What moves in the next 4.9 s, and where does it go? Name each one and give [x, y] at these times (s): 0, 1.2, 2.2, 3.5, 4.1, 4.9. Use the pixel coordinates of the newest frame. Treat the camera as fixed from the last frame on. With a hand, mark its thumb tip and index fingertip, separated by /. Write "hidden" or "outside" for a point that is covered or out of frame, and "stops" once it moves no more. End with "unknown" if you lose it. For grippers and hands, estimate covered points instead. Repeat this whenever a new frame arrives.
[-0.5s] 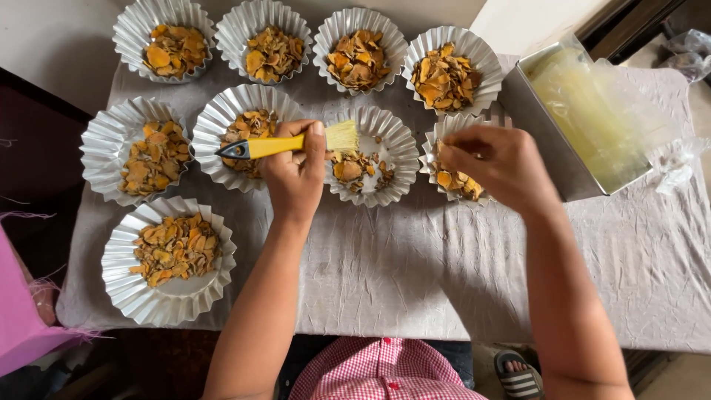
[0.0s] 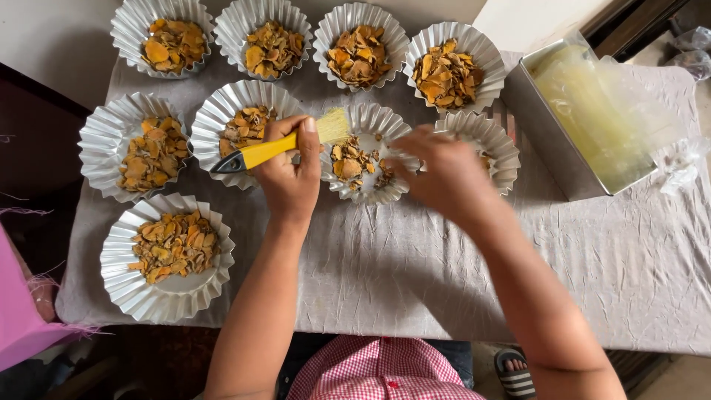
yellow-handled paintbrush: [283, 143] [318, 177] [296, 144] [280, 145] [303, 139] [282, 133]
dried turmeric slice: hidden hidden hidden [370, 134] [464, 162] hidden
left hand: [311, 125]/[311, 119] [340, 148]/[341, 140] [320, 130]/[317, 112] [302, 134]/[314, 127] [317, 133]/[326, 135] [294, 124]/[300, 117]
right hand: [392, 161]/[393, 145] [386, 146]/[383, 144] [415, 169]/[424, 142] [373, 142]/[374, 137] [478, 163]/[473, 156] [338, 187]/[348, 147]

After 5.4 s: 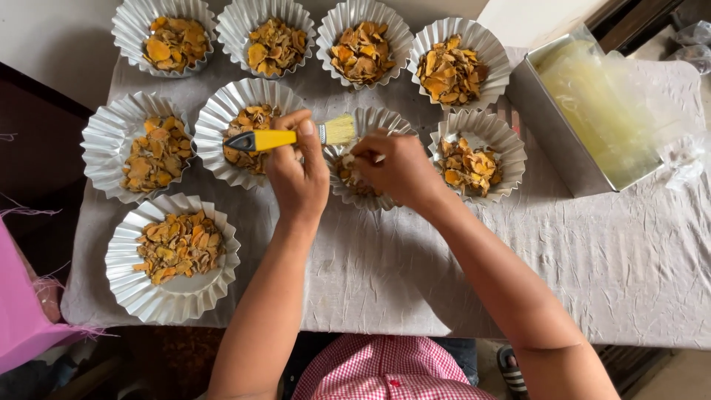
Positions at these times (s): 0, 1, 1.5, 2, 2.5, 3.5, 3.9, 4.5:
yellow-handled paintbrush: [291, 137] [353, 151] [310, 145] [298, 139] [293, 139] [276, 136] [291, 137] [312, 138]
left hand: [303, 126]/[310, 118] [376, 156]/[369, 159] [337, 135]/[343, 130] [308, 124]/[309, 107] [303, 123]/[303, 107] [284, 125]/[302, 113] [310, 125]/[323, 127] [330, 131]/[336, 135]
right hand: [356, 165]/[353, 155] [496, 163]/[488, 153] [447, 156]/[447, 136] [359, 157]/[354, 144] [356, 183]/[346, 156] [375, 164]/[373, 143] [389, 149]/[388, 133] [500, 154]/[492, 150]

